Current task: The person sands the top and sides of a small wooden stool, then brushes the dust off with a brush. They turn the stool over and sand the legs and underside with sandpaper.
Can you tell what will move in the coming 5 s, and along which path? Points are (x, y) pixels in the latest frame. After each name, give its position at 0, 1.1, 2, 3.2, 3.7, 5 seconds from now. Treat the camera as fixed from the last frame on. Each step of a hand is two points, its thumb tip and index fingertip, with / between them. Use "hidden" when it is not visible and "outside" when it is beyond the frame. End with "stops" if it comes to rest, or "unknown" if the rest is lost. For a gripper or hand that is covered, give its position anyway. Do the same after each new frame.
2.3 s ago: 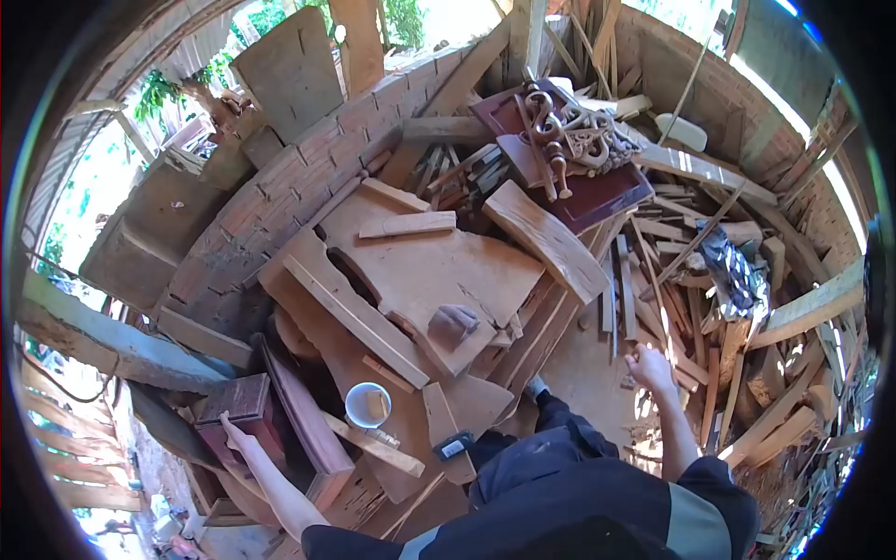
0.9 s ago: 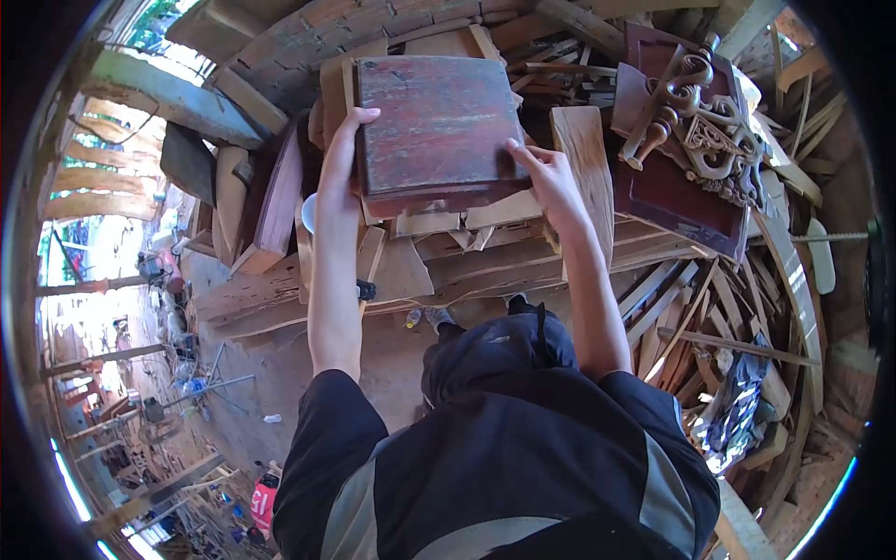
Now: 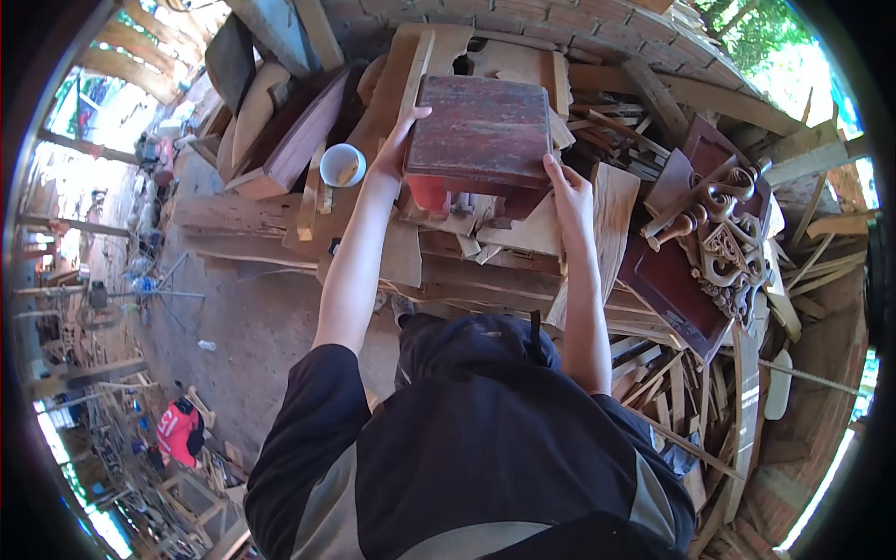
small reddish wooden stool: (479, 143) (493, 146) (490, 148) (498, 142) stops
folded grey sandpaper: (451, 207) hidden (369, 256) (518, 145) (513, 76) (528, 93)
left hand: (425, 109)/(444, 111) (436, 172)/(428, 168) (365, 258)/(352, 259) (453, 160)/(418, 149) stops
right hand: (546, 159)/(544, 174) (571, 148)/(570, 155) (614, 195)/(612, 198) (525, 179)/(514, 152) (507, 88)/(506, 81) (532, 107)/(532, 101)

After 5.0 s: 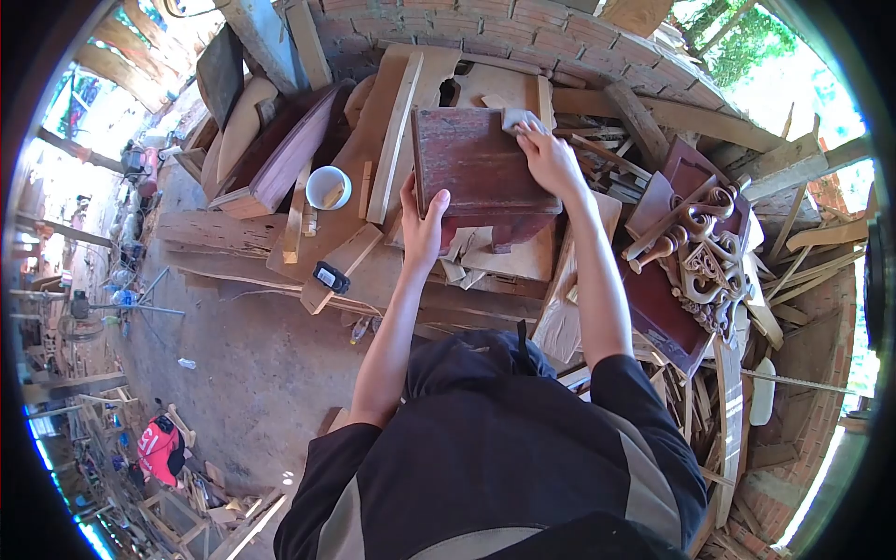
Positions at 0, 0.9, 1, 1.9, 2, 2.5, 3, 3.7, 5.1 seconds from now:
small reddish wooden stool: (484, 171) (479, 171) (481, 171) (493, 177) (497, 179) (504, 175) (509, 177) stops
folded grey sandpaper: (517, 120) (536, 176) (536, 158) (547, 194) (547, 188) (516, 123) (507, 163) (425, 173) (466, 192)
left hand: (443, 190)/(413, 172) (441, 191)/(412, 172) (444, 191)/(414, 171) (471, 229)/(417, 168) (471, 231)/(419, 167) (471, 234)/(420, 165) (473, 230)/(421, 165) (468, 234)/(420, 169) (466, 239)/(417, 168)
right hand: (521, 135)/(520, 129) (555, 201)/(551, 188) (550, 183)/(546, 173) (549, 224)/(547, 206) (551, 220)/(549, 206) (512, 141)/(518, 140) (499, 186)/(502, 177) (436, 209)/(434, 190) (472, 241)/(462, 208)

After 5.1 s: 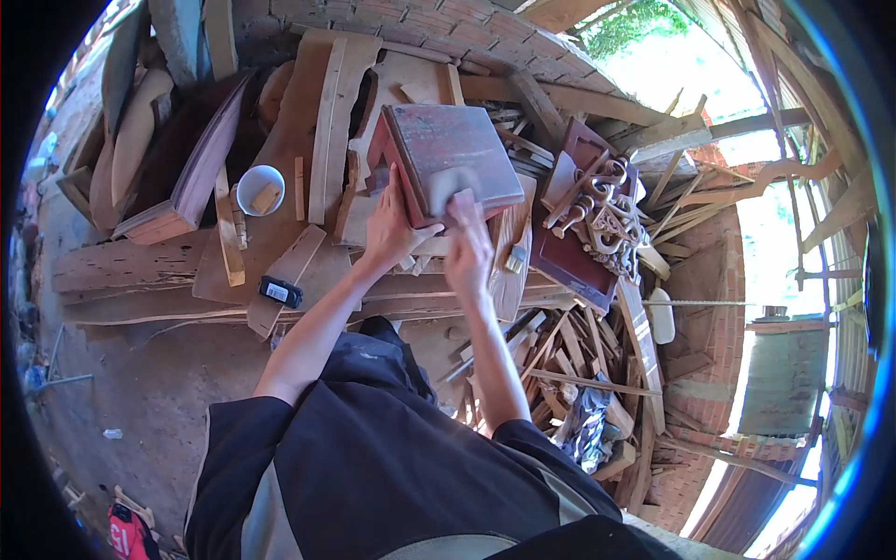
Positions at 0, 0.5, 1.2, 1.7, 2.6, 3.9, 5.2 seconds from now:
folded grey sandpaper: (452, 188) (491, 174) (410, 97) (422, 152) (398, 117) (468, 105) (464, 100)
right hand: (458, 231)/(453, 203) (487, 212)/(489, 189) (400, 116)/(400, 101) (421, 187)/(417, 168) (402, 141)/(398, 127) (459, 117)/(455, 115) (456, 119)/(454, 118)

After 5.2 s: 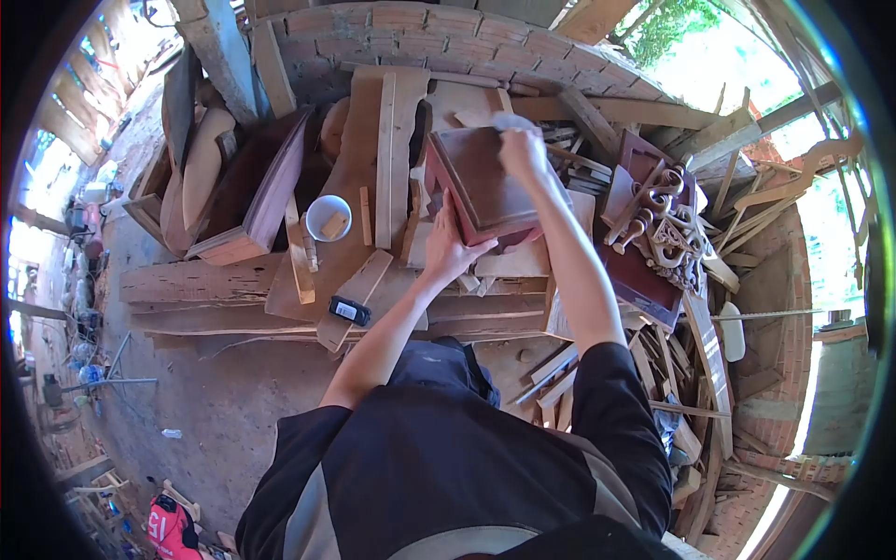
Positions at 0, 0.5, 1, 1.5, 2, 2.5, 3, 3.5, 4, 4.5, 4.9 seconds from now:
folded grey sandpaper: (511, 123) (477, 119) (442, 130) (513, 122) (427, 140) (503, 116) (468, 127) (518, 125) (430, 147) (471, 121) (450, 131)
right hand: (506, 142)/(504, 142) (482, 132)/(483, 122) (448, 137)/(448, 145) (504, 125)/(504, 123) (438, 156)/(432, 145) (506, 131)/(494, 114) (487, 143)/(471, 130) (521, 138)/(507, 129) (469, 157)/(443, 144) (487, 142)/(471, 132) (476, 145)/(448, 135)

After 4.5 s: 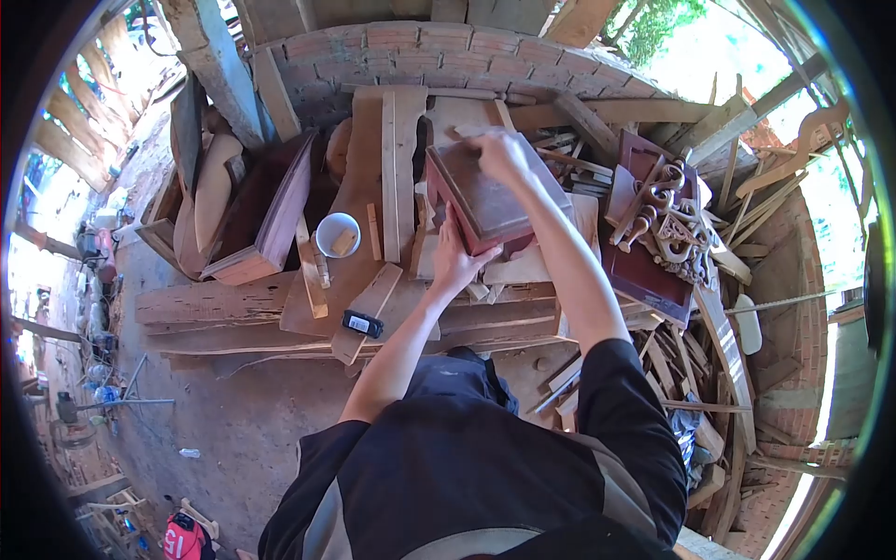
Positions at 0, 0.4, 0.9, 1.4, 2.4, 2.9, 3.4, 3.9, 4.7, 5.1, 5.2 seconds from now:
folded grey sandpaper: (468, 133) (447, 143) (460, 134) (471, 132) (493, 130) (471, 136) (465, 141) (473, 134) (484, 139) (472, 144) (458, 158)
right hand: (484, 152)/(468, 143) (473, 155)/(446, 148) (487, 140)/(470, 134) (484, 141)/(467, 136) (502, 145)/(491, 136) (492, 148)/(474, 135) (479, 157)/(463, 145) (490, 152)/(473, 144) (468, 154)/(468, 139) (468, 160)/(461, 146) (464, 174)/(453, 163)

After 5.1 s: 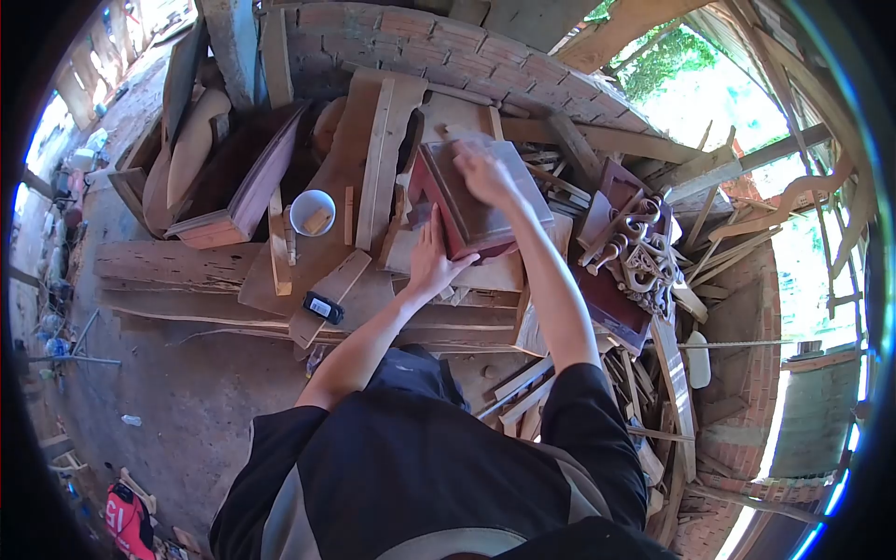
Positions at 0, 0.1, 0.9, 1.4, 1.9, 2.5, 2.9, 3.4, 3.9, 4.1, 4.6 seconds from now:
folded grey sandpaper: (468, 146) (452, 156) (472, 195) (488, 199) (478, 139) (531, 184) (474, 196) (528, 184) (469, 182) (520, 170) (447, 167)
right hand: (461, 160)/(456, 145) (455, 173)/(445, 161) (476, 228)/(467, 206) (482, 232)/(482, 210) (466, 148)/(465, 136) (519, 194)/(519, 181) (470, 219)/(467, 195) (519, 196)/(518, 183) (470, 211)/(463, 193) (509, 188)/(506, 178) (453, 196)/(445, 176)

